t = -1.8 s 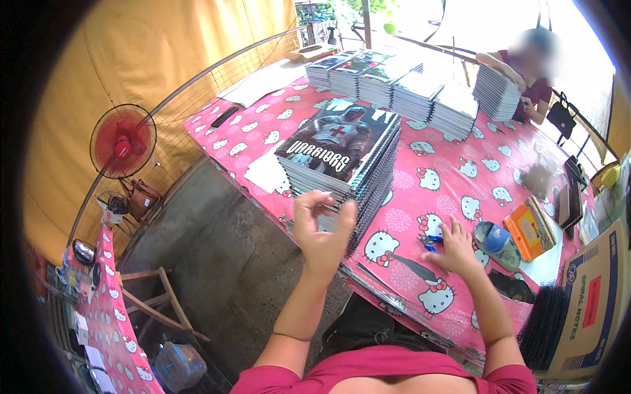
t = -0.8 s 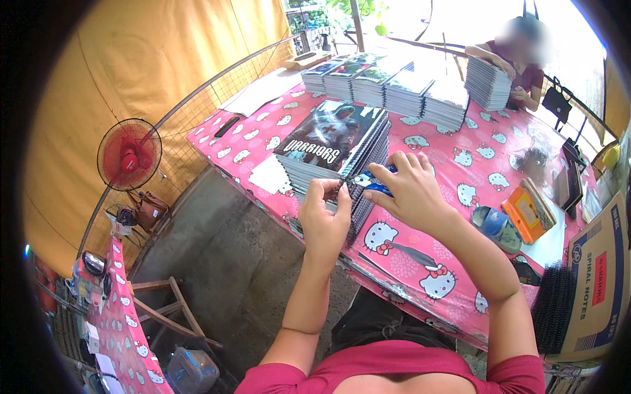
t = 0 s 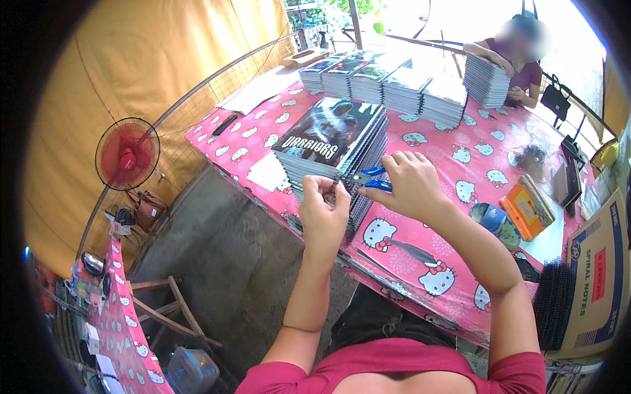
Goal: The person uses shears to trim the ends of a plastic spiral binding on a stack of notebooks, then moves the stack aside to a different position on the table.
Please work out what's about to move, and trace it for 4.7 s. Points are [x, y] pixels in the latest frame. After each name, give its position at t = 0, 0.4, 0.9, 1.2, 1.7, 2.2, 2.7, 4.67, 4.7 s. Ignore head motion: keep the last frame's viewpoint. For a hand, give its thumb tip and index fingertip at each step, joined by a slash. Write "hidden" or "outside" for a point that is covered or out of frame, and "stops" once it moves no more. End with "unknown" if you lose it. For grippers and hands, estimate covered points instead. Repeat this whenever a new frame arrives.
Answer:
blue-handled shears: [371, 178] [373, 184] [376, 190] [374, 189] [372, 194] [377, 201] [381, 205] [375, 217] [376, 217]
bunch of black spiral clippings: hidden [326, 196] [327, 197] [332, 194] [330, 199] [330, 203] [331, 206] [336, 223] [336, 225]
left hand: [342, 184]/[329, 184] [340, 186]/[327, 185] [344, 188]/[326, 188] [347, 190]/[328, 188] [346, 195]/[327, 192] [345, 199]/[327, 195] [346, 204]/[328, 199] [353, 225]/[333, 212] [352, 226]/[332, 212]
right hand: [365, 194]/[388, 165] [369, 198]/[397, 185] [370, 203]/[400, 192] [366, 202]/[395, 187] [368, 209]/[395, 196] [372, 212]/[399, 204] [370, 213]/[395, 197] [372, 227]/[387, 202] [372, 227]/[387, 202]

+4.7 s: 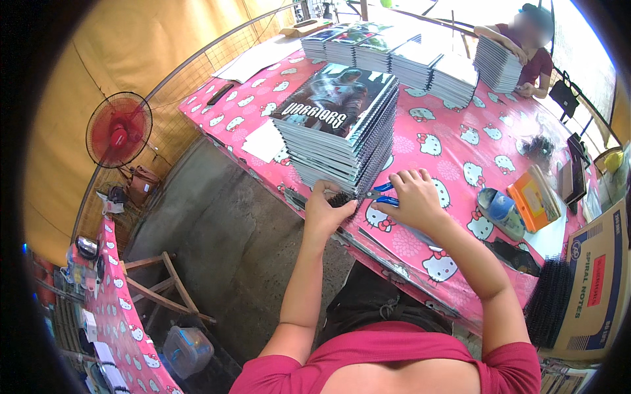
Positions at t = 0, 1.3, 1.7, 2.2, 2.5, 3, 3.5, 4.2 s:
blue-handled shears: [382, 194] [384, 204] [383, 206] [386, 206] [379, 208] [381, 206] [376, 208] [445, 206]
bunch of black spiral clippings: [338, 200] [334, 206] [333, 208] [339, 210] [344, 208] [341, 209] [345, 212] [488, 154]
left hand: [356, 202]/[335, 187] [353, 206]/[337, 196] [353, 208]/[336, 197] [356, 211]/[336, 198] [358, 211]/[338, 198] [356, 212]/[335, 199] [356, 215]/[338, 202] [501, 161]/[490, 148]
right hand: [377, 205]/[395, 179] [379, 215]/[401, 204] [380, 216]/[401, 207] [378, 215]/[399, 199] [374, 217]/[398, 208] [375, 216]/[395, 195] [371, 215]/[391, 199] [457, 185]/[432, 201]

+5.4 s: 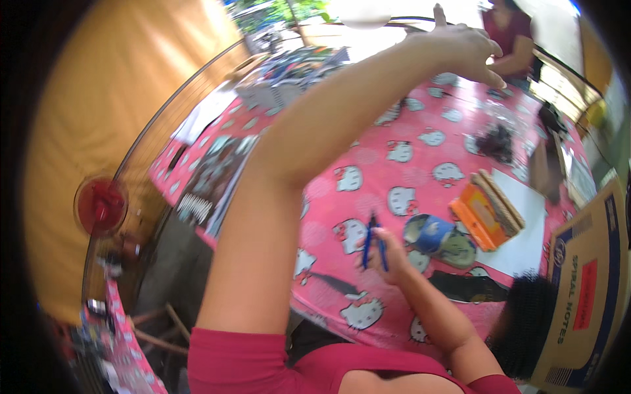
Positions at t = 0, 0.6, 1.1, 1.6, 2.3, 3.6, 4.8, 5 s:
blue-handled shears: [374, 242] [250, 237] [257, 249] [265, 248] [266, 244] [270, 244] [275, 248] [280, 255]
left hand: [494, 91]/[484, 58] [248, 194]/[261, 179] [254, 212]/[257, 204] [252, 210]/[256, 203] [252, 208]/[255, 203] stops
right hand: [376, 227]/[361, 239] [254, 251]/[249, 224] [253, 248]/[261, 239] [258, 239]/[271, 246] [264, 253]/[268, 232] [269, 252]/[275, 233] [275, 257]/[274, 237] [273, 247]/[285, 248]

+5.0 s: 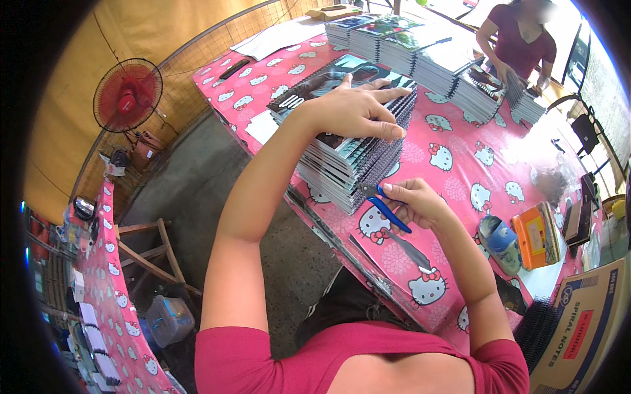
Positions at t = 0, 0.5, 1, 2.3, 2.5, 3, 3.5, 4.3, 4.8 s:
blue-handled shears: [381, 203] [377, 197] [384, 202] [382, 209] [378, 217] stops
right hand: [384, 191]/[382, 197] [379, 202]/[384, 197] [376, 210]/[385, 196] [376, 216]/[383, 205] [377, 215]/[382, 211] [379, 211]/[385, 211] [374, 222]/[383, 203] stops

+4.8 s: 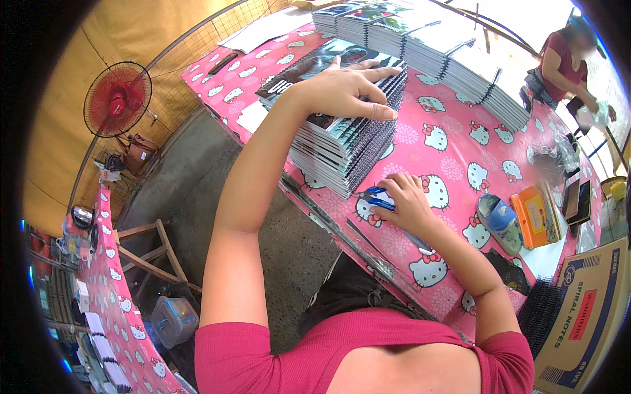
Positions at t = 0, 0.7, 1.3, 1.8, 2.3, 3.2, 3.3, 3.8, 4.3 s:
blue-handled shears: [376, 198] [379, 200] [380, 203] [372, 199] [377, 200] [410, 223] [451, 249] [468, 293] [466, 301]
right hand: [375, 209]/[382, 185] [379, 210]/[382, 187] [375, 195]/[386, 199] [371, 210]/[378, 189] [375, 209]/[383, 191] [408, 233]/[424, 218] [445, 256]/[460, 247] [462, 301]/[480, 299] [457, 307]/[477, 300]

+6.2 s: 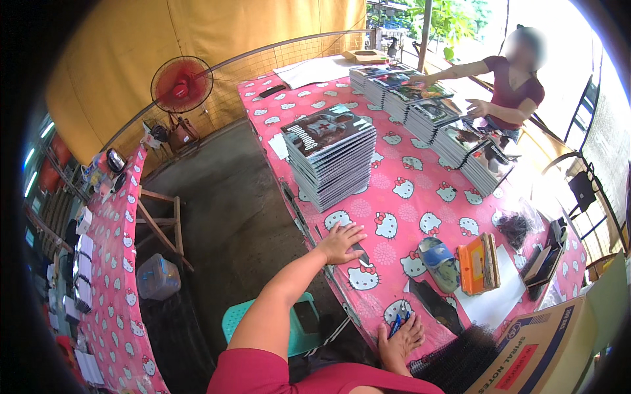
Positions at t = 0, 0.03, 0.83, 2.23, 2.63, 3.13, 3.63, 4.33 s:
blue-handled shears: [399, 319] [400, 319] [400, 321] hidden hidden [381, 301] [381, 301] hidden
stack of Warriors spiral notebooks: [330, 144] [330, 144] [330, 144] [331, 145] [335, 142] [342, 140] [346, 144] [317, 91]
left hand: [361, 254]/[364, 234] [361, 254]/[364, 234] [363, 250]/[364, 235] [311, 131]/[320, 142] [313, 133]/[321, 143] [325, 129]/[334, 143] [337, 122]/[346, 139] [293, 104]/[314, 87]
right hand: [382, 328]/[416, 316] [381, 328]/[416, 316] [386, 327]/[419, 316] [364, 169]/[344, 186] [364, 170]/[350, 184] [387, 152]/[359, 165] [386, 128]/[367, 138] [319, 109]/[339, 92]

